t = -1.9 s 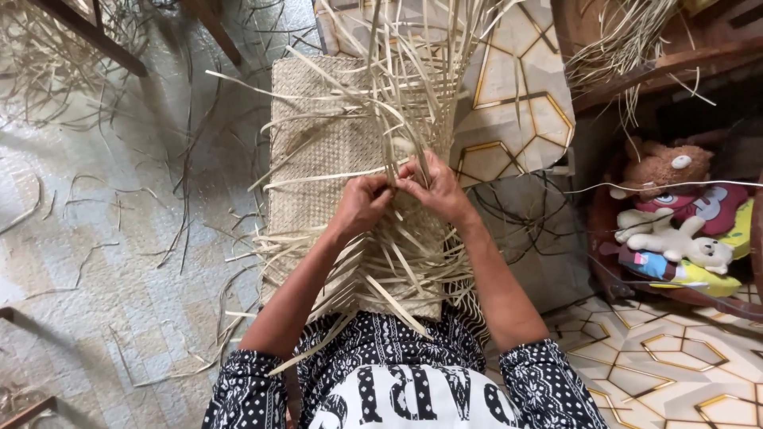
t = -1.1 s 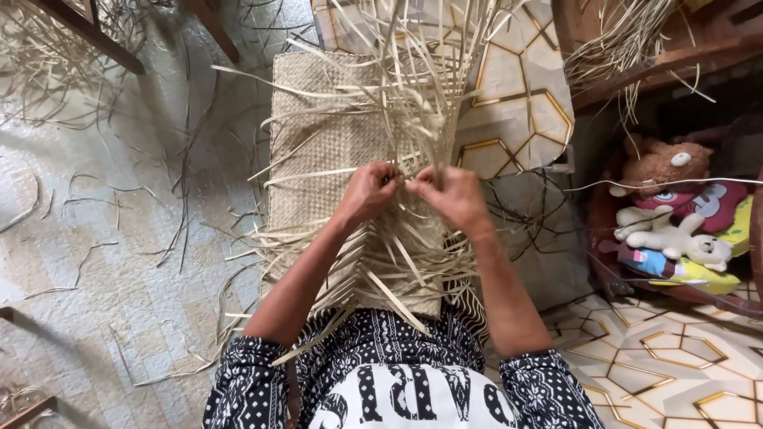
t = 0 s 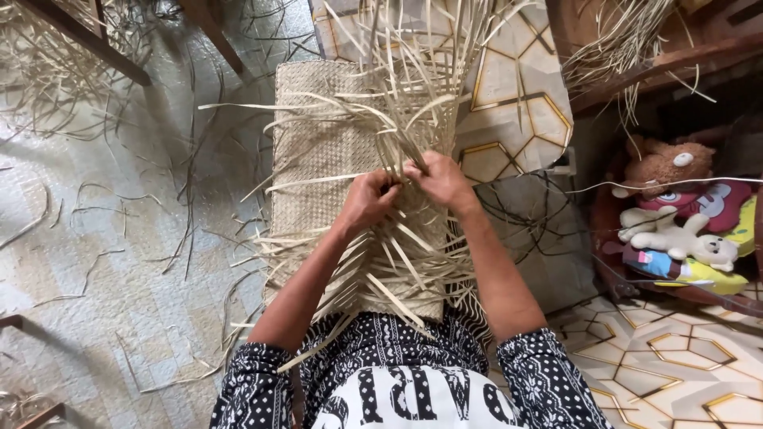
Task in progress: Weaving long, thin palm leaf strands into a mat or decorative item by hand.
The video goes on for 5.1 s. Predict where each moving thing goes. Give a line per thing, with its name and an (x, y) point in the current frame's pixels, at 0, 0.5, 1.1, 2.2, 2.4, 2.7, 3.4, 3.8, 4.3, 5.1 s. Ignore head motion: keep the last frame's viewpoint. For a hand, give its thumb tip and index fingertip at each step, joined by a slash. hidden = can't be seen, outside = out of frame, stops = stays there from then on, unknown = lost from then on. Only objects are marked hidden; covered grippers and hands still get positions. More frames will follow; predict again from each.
left hand: (403, 193)/(404, 193) (407, 189)/(400, 195) (412, 180)/(402, 188) (412, 185)/(408, 191) (415, 180)/(411, 184) (418, 182)/(413, 188) (407, 185)/(406, 190) (422, 180)/(417, 184) (421, 183)/(415, 189) (425, 177)/(421, 181)
right hand: (402, 177)/(405, 181) (412, 189)/(422, 196) (402, 163)/(408, 160) (418, 190)/(431, 181) (423, 184)/(439, 196) (422, 179)/(424, 182) (406, 174)/(422, 168) (423, 181)/(439, 194) (410, 161)/(426, 160) (434, 178)/(443, 177)

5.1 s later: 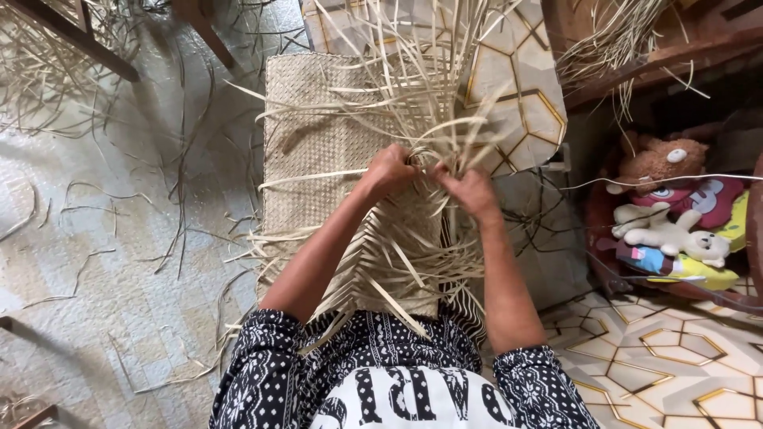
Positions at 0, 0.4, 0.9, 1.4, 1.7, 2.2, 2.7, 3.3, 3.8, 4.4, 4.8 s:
left hand: (419, 177)/(414, 181) (427, 183)/(425, 187) (416, 177)/(418, 177) (422, 179)/(422, 176) (423, 172)/(420, 178) (419, 159)/(421, 156) (256, 3)/(245, 11) (409, 188)/(393, 204) (422, 174)/(412, 173) (422, 169)/(403, 159) (423, 165)/(404, 160)
right hand: (426, 179)/(436, 178) (406, 158)/(420, 154) (418, 158)/(421, 156) (474, 170)/(511, 141) (445, 220)/(446, 189) (441, 229)/(449, 194) (442, 241)/(445, 198) (519, 270)/(513, 256) (481, 165)/(473, 157) (429, 159)/(430, 155) (390, 197)/(391, 195)

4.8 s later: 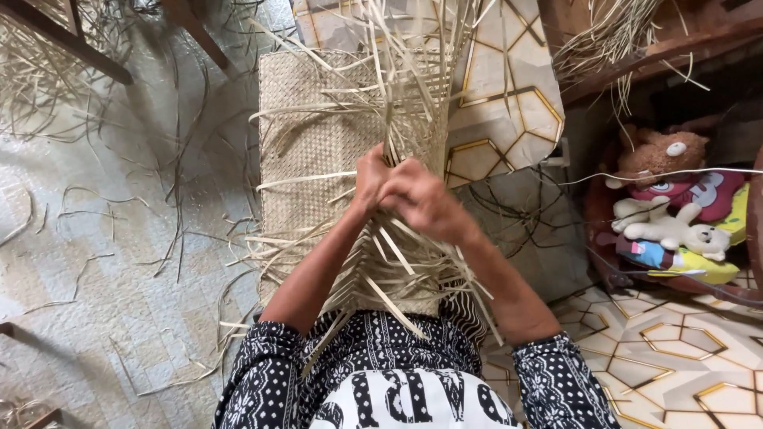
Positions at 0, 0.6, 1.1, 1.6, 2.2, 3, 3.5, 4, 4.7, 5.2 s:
long thin palm leaf strand: hidden hidden hidden hidden (514, 245) (476, 237) (407, 187) (325, 140) (359, 168) (247, 245)
left hand: (415, 168)/(397, 163) (357, 172)/(353, 177) (365, 207)/(369, 203) (357, 209)/(360, 209) (384, 205)/(387, 202) (483, 230)/(484, 227) (347, 127)/(354, 129) (148, 33)/(42, 46) (310, 150)/(293, 176) (366, 236)/(371, 249)
right hand: (381, 204)/(382, 201) (395, 238)/(392, 236) (489, 240)/(485, 235) (480, 238)/(483, 237) (534, 214)/(519, 209) (472, 229)/(468, 251) (465, 225)/(459, 230) (461, 224)/(453, 221) (477, 217)/(469, 215) (425, 254)/(416, 210)

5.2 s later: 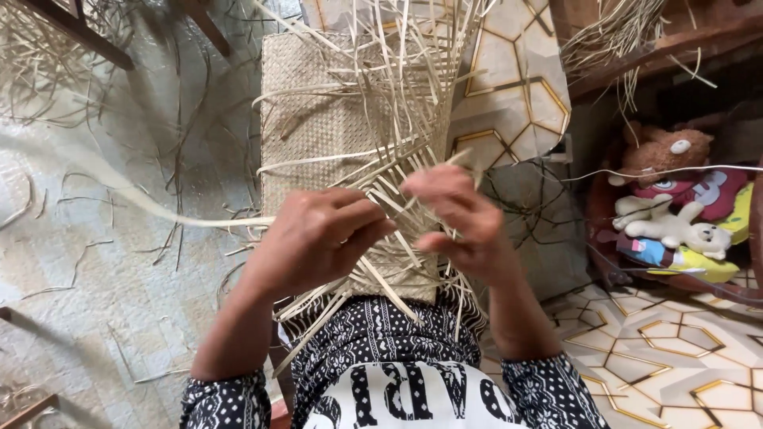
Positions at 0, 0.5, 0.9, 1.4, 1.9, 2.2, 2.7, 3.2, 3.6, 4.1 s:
long thin palm leaf strand: (250, 222) (230, 167) (388, 211) (374, 147) (389, 155) hidden hidden hidden hidden hidden
left hand: (371, 216)/(375, 230) (97, 202)/(110, 210) (379, 216)/(383, 213) (359, 162)/(360, 159) (390, 176)/(393, 172) (390, 170)/(395, 170) (371, 172)/(373, 170) (367, 162)/(364, 180) (373, 169)/(374, 172) (372, 178)/(377, 175)
right hand: (430, 236)/(422, 192) (423, 191)/(421, 195) (395, 210)/(398, 218) (411, 154)/(402, 147) (402, 164)/(402, 159) (402, 163)/(400, 163) (393, 161)/(391, 158) (393, 159)/(390, 160) (386, 161)/(384, 161) (380, 166)/(380, 163)

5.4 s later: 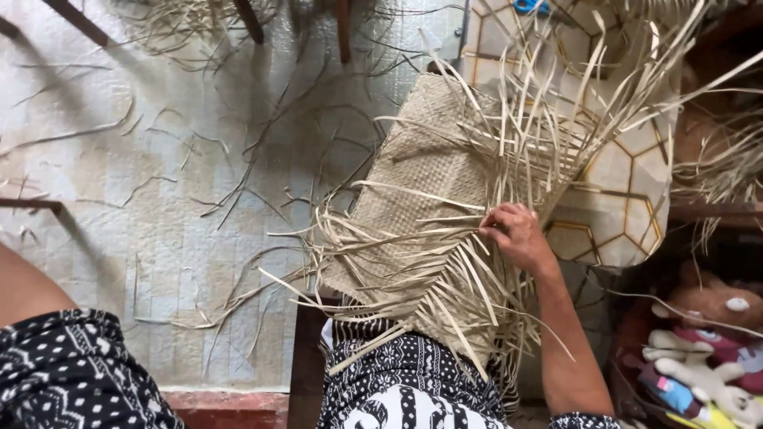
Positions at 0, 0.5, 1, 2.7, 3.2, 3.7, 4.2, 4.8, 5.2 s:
partly woven palm leaf mat: (447, 224) (434, 209) (433, 206) (465, 205) (460, 203) (463, 207) (468, 205) (476, 204) (481, 203)
long thin palm leaf strand: hidden hidden (73, 52) (519, 116) (503, 137) hidden hidden hidden hidden
right hand: (480, 232)/(487, 230) (472, 220)/(477, 219) (469, 214)/(471, 213) (484, 219)/(492, 218) (494, 215)/(500, 213) (498, 208)/(498, 207) (504, 237)/(507, 235) (513, 237)/(517, 254) (520, 207)/(518, 217)

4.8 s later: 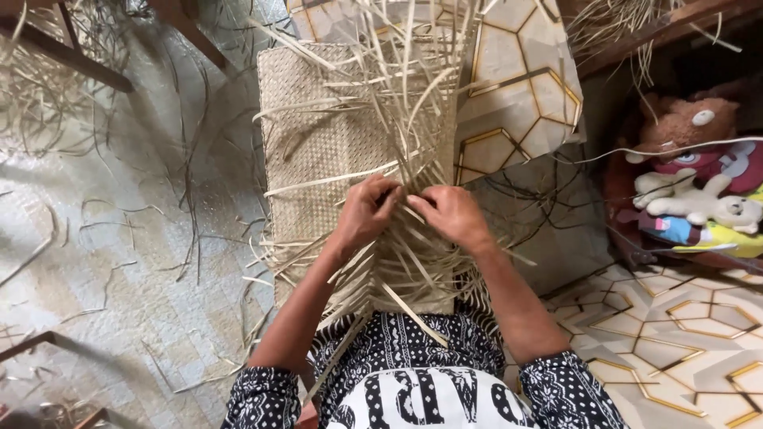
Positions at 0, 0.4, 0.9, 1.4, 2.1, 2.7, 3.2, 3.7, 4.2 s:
left hand: (400, 194)/(404, 191) (395, 189)/(397, 187) (390, 185)/(397, 185) (394, 182)/(399, 185) (391, 183)/(393, 185) (399, 180)/(401, 180) (404, 180)/(409, 181) (401, 179)/(403, 183) (405, 173)/(406, 174)
right hand: (409, 201)/(424, 213) (396, 173)/(398, 183) (388, 175)/(397, 170) (397, 187)/(414, 194) (383, 158)/(386, 151) (401, 179)/(416, 197) (414, 189)/(415, 186) (405, 168)/(408, 164) (406, 182)/(430, 191)

